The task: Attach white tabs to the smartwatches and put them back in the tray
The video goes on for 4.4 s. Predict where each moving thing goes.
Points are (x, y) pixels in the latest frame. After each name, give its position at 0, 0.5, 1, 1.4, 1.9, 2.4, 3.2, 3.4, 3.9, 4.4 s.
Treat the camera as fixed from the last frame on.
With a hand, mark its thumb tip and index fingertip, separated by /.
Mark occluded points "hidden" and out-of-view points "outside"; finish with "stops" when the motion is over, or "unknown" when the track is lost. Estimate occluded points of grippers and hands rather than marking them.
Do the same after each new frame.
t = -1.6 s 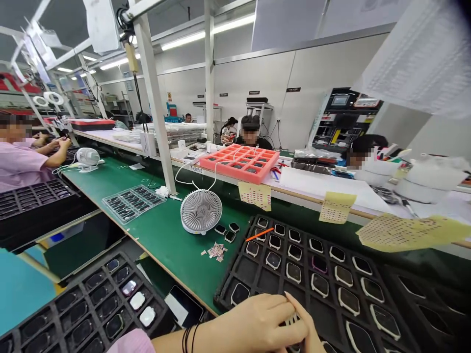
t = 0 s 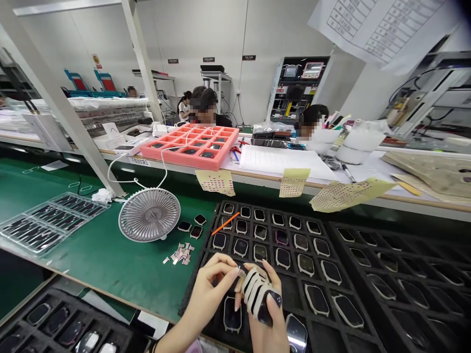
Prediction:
stack of smartwatches: (260, 295) (258, 299) (250, 325) (260, 306) (264, 300) (266, 299) (276, 304) (264, 320) (264, 298) (262, 295)
left hand: (239, 269)/(241, 283) (243, 277)/(242, 292) (234, 313)/(231, 298) (189, 248)/(192, 247) (194, 238)/(196, 242) (253, 282)/(255, 281) (253, 300)/(268, 283) (241, 316)/(263, 301) (185, 255)/(186, 255) (186, 249)/(190, 249)
right hand: (272, 287)/(263, 263) (267, 298)/(264, 267) (261, 337)/(251, 283) (270, 291)/(265, 263) (275, 286)/(265, 259) (276, 293)/(278, 265) (274, 308)/(295, 279) (266, 330)/(293, 291) (266, 287)/(279, 262) (270, 280)/(270, 255)

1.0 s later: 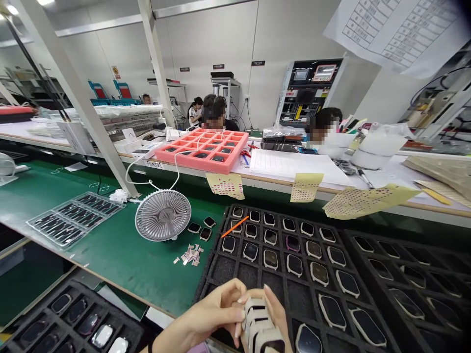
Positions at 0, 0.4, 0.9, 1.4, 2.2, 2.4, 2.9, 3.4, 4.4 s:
stack of smartwatches: (261, 328) (271, 309) (274, 304) (277, 303) (287, 309) (276, 323) (275, 302) (273, 298) (260, 303)
left hand: (245, 314)/(241, 299) (198, 248)/(202, 247) (204, 238)/(205, 242) (264, 284)/(266, 284) (264, 302)/(280, 286) (253, 316)/(275, 304) (194, 255)/(195, 255) (196, 249)/(200, 249) (245, 315)/(254, 315)
right hand: (273, 339)/(261, 285) (281, 295)/(276, 266) (286, 290)/(275, 263) (287, 298)/(289, 269) (286, 313)/(307, 285) (278, 333)/(306, 296) (278, 291)/(291, 266) (281, 284)/(281, 259) (262, 282)/(245, 266)

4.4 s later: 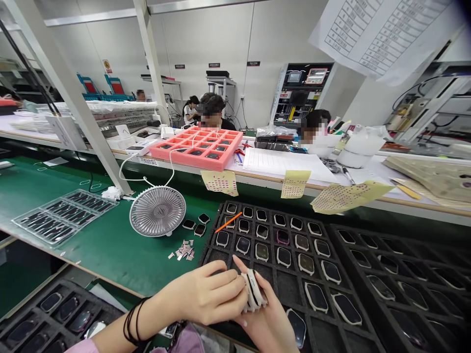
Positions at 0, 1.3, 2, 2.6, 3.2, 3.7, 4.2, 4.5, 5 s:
stack of smartwatches: (252, 291) (231, 323) (235, 311) (245, 293) (249, 283) (249, 283) (250, 282) (251, 281) (259, 279)
small white tab: hidden hidden hidden (188, 249) (238, 274) (238, 274) (240, 278) hidden hidden
left hand: (237, 301)/(245, 301) outside/(252, 303) (190, 248)/(190, 252) (196, 241)/(198, 245) (239, 267)/(237, 279) (241, 266)/(236, 278) (241, 271)/(242, 275) (237, 277)/(244, 274) (242, 288)/(256, 268)
right hand: (254, 271)/(238, 258) (226, 307)/(215, 287) (237, 289)/(227, 267) (250, 274)/(246, 251) (253, 270)/(255, 249) (253, 271)/(257, 250) (254, 270)/(259, 250) (253, 275)/(265, 251) (262, 273)/(275, 251)

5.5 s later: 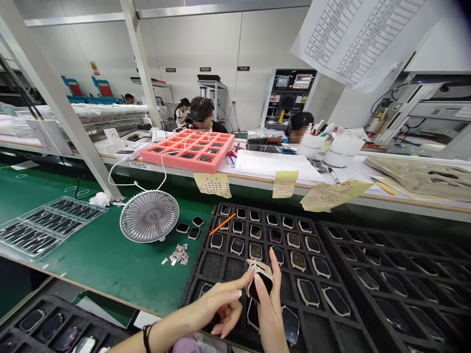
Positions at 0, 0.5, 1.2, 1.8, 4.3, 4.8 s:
stack of smartwatches: (259, 280) (252, 282) (249, 305) (276, 289) hidden hidden
left hand: (241, 288)/(255, 271) (241, 284)/(262, 265) (257, 323)/(265, 292) (248, 285)/(237, 265) (226, 262)/(227, 257) (226, 262)/(227, 258)
right hand: (261, 272)/(273, 250) (240, 277)/(268, 250) (252, 308)/(247, 279) (272, 288)/(265, 269) unknown

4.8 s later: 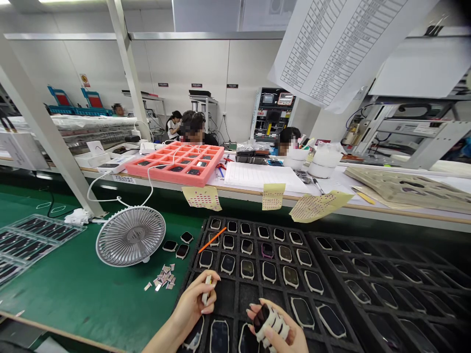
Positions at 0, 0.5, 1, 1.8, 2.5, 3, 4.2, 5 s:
stack of smartwatches: hidden hidden (269, 317) (257, 303) (257, 304) hidden hidden hidden
silver smartwatch: (207, 290) (206, 291) (202, 281) (207, 284) stops
silver smartwatch: (302, 313) (302, 313) (302, 313) (302, 313) (302, 313) (302, 313) (308, 311) (299, 337)
silver smartwatch: (331, 321) (331, 321) (331, 321) (331, 321) (331, 321) (331, 321) (331, 321) (349, 330)
left hand: (215, 286)/(217, 281) (215, 286)/(215, 282) (211, 280)/(211, 273) (215, 286)/(215, 268) (260, 329)/(270, 292) (237, 324)/(240, 278) (309, 325)/(306, 306) (345, 342)/(343, 325)

